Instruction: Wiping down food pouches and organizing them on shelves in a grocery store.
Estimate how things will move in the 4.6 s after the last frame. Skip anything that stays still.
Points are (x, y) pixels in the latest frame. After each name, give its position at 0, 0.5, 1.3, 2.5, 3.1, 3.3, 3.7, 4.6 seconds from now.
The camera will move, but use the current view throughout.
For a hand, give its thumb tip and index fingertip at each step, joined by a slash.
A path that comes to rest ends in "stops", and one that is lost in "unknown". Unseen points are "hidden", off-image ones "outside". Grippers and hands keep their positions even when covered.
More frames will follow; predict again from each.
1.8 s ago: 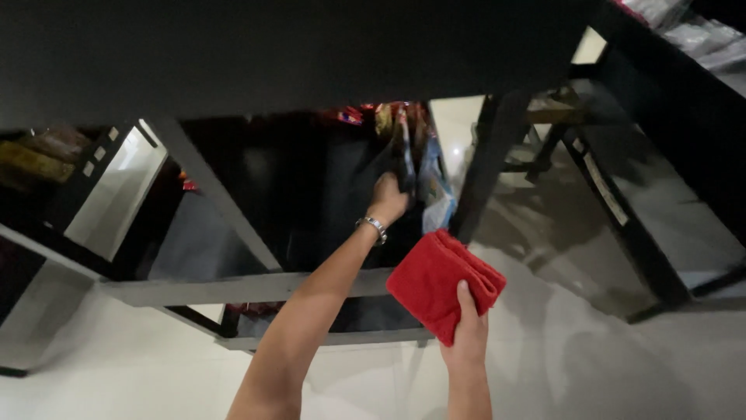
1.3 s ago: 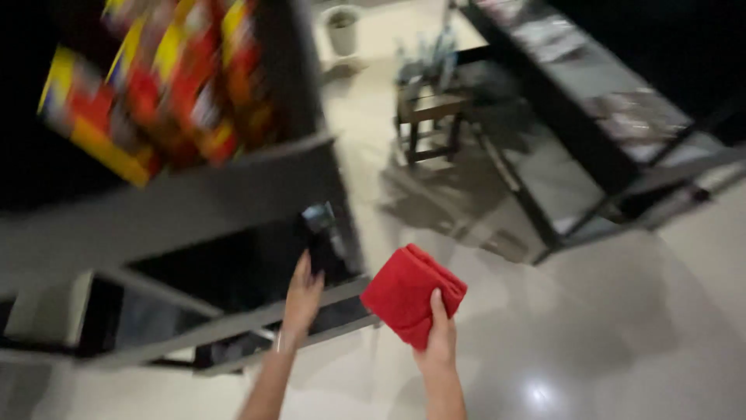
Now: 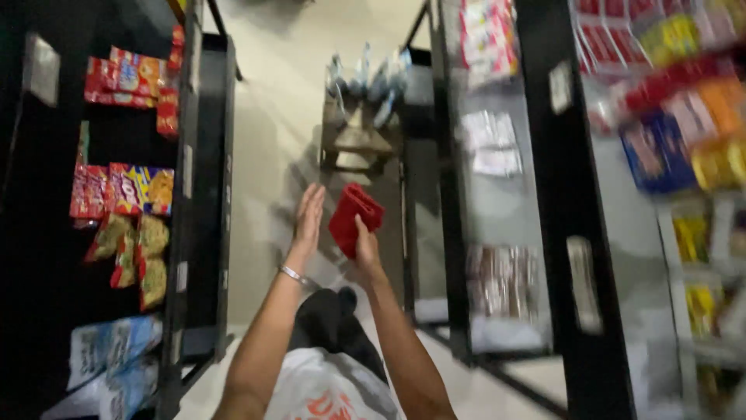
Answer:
red folded cloth: (354, 217) (374, 196) (303, 198) outside outside outside outside outside
blue Coco Mama pouch: (342, 105) (338, 175) (315, 234) outside outside outside outside outside
left hand: (319, 196)/(318, 184) (346, 180)/(323, 175) (305, 250)/(307, 247) outside outside outside outside outside
right hand: (361, 216)/(357, 214) (374, 194)/(376, 193) (309, 196)/(294, 210) outside outside outside outside outside

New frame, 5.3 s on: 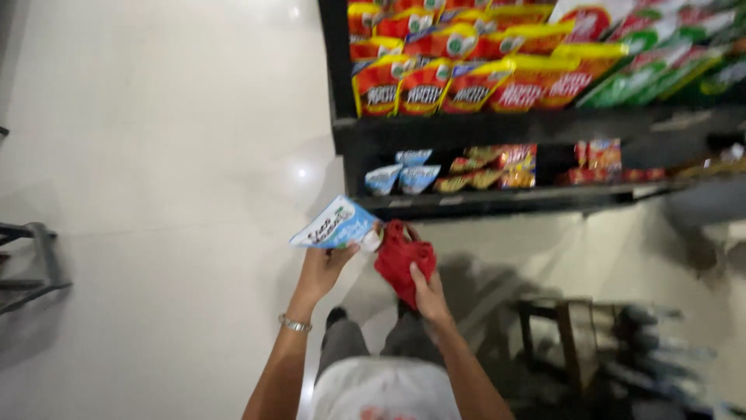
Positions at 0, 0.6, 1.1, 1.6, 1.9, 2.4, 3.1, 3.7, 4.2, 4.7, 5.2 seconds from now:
red folded cloth: (404, 261) (377, 205) (364, 206) (372, 190) (437, 181) (463, 177) (431, 141) (431, 142) (477, 145) (449, 196) (472, 231)
blue Coco Mama pouch: (413, 157) (413, 157) (413, 157) (413, 157) (413, 157) (413, 157) (413, 157) (403, 132) (410, 131) (407, 134) (361, 134)
blue Coco Mama pouch: (339, 228) (345, 174) (349, 171) (363, 148) (355, 121) (366, 114) (380, 120) (381, 121) (392, 116) stops
left hand: (353, 249)/(349, 240) (345, 206)/(346, 185) (339, 206)/(345, 183) (354, 181)/(357, 166) (357, 154)/(361, 133) (359, 129)/(366, 110) (367, 123)/(370, 126) (375, 124)/(377, 121) (410, 143)/(414, 137) (415, 145)/(421, 138) (483, 203)/(494, 190)
right hand: (416, 265)/(416, 249) (388, 213)/(385, 169) (376, 203)/(369, 184) (378, 192)/(375, 171) (452, 187)/(461, 170) (478, 183)/(488, 165) (436, 117)/(436, 113) (437, 124)/(443, 121) (498, 130)/(493, 121) (469, 183)/(464, 176) (482, 229)/(472, 220)

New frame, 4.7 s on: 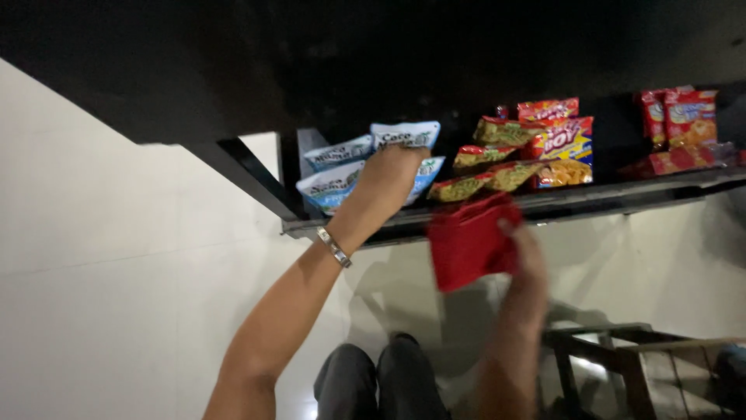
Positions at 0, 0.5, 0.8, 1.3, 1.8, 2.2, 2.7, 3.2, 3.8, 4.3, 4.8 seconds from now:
red folded cloth: (472, 241) (514, 309) (649, 368) outside outside (686, 361) (492, 331) outside hidden hidden outside
blue Coco Mama pouch: (404, 139) (339, 145) stops
left hand: (414, 166)/(424, 153) (550, 290)/(576, 265) (691, 343)/(732, 292) (673, 345)/(667, 328) (711, 384)/(726, 369) (703, 363)/(687, 335) (479, 393)/(477, 366) outside unknown
right hand: (507, 224)/(496, 208) (534, 309)/(512, 286) (668, 377)/(654, 365) outside outside (675, 367)/(651, 355) (492, 306)/(463, 295) outside unknown

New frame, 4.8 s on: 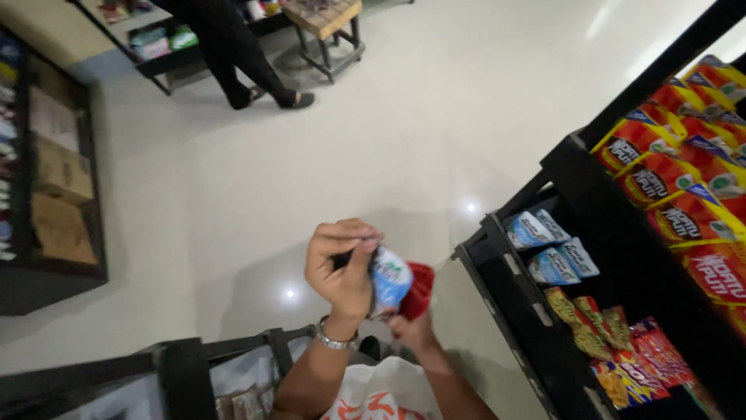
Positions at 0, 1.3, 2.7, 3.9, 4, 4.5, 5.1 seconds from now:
red folded cloth: (416, 291) (438, 175) (576, 295) (585, 399) (584, 401) (606, 415) (556, 380)
blue Coco Mama pouch: (389, 281) (451, 81) (599, 268) outside outside outside (634, 331)
left hand: (367, 236)/(351, 243) (453, 50)/(456, 63) (611, 273)/(622, 276) outside outside (644, 414)/outside (652, 393)/(676, 408)
right hand: (391, 315)/(396, 285) (459, 178)/(454, 160) (591, 318)/(593, 305) (579, 415)/outside (577, 416)/outside outside (544, 396)/(547, 399)

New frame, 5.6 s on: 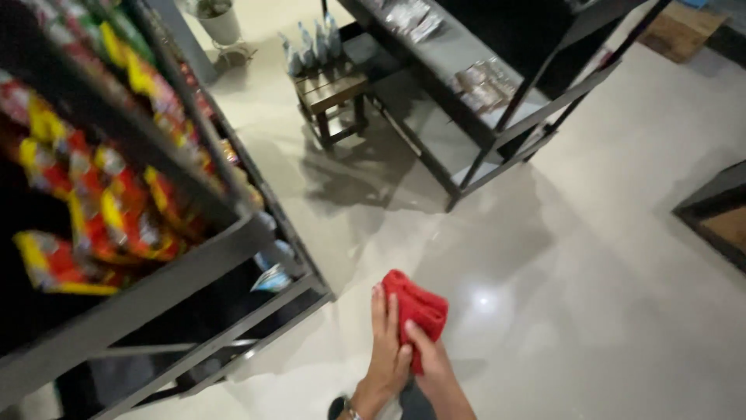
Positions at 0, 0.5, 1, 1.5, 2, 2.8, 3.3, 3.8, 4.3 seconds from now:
red folded cloth: (415, 313) (446, 251) (420, 137) (406, 73) (394, 79) (292, 5) (281, 63) outside (312, 84)
blue Coco Mama pouch: (291, 56) (291, 56) (291, 56) (291, 56) outside outside outside outside outside
left hand: (408, 340)/(390, 294) (404, 246)/(387, 220) (370, 119)/(351, 112) (341, 55)/(344, 65) (347, 60)/(338, 72) (283, 28)/(291, 36) (283, 11)/(282, 15) outside (326, 10)/(323, 18)
right hand: (411, 327)/(410, 303) (451, 251)/(454, 238) (427, 130)/(424, 133) (405, 63)/(411, 67) (394, 73)/(394, 81) (292, 14)/(283, 4) (284, 58)/(287, 72) outside (303, 75)/(305, 99)

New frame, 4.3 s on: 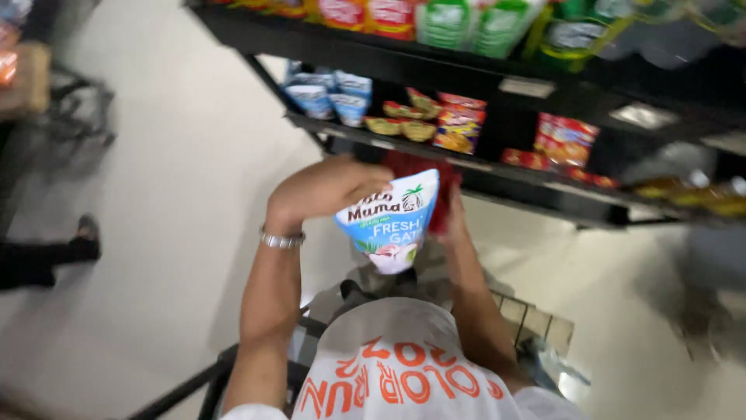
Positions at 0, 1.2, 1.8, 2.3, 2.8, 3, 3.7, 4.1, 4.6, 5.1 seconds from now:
red folded cloth: (434, 187) (134, 210) (12, 194) outside (7, 26) outside outside (69, 21) (103, 100) (41, 293)
blue Coco Mama pouch: (390, 222) (146, 194) (29, 169) outside outside outside outside outside (98, 45) (128, 248)
left hand: (385, 187)/(389, 183) (101, 201)/(133, 170) outside/(1, 147) outside outside outside outside outside (60, 64)/(73, 61) (92, 247)/(114, 258)
right hand: (446, 179)/(422, 172) (141, 242)/(104, 205) (37, 239)/outside outside outside outside outside (73, 6)/outside (97, 92)/(126, 83) (31, 296)/(76, 287)

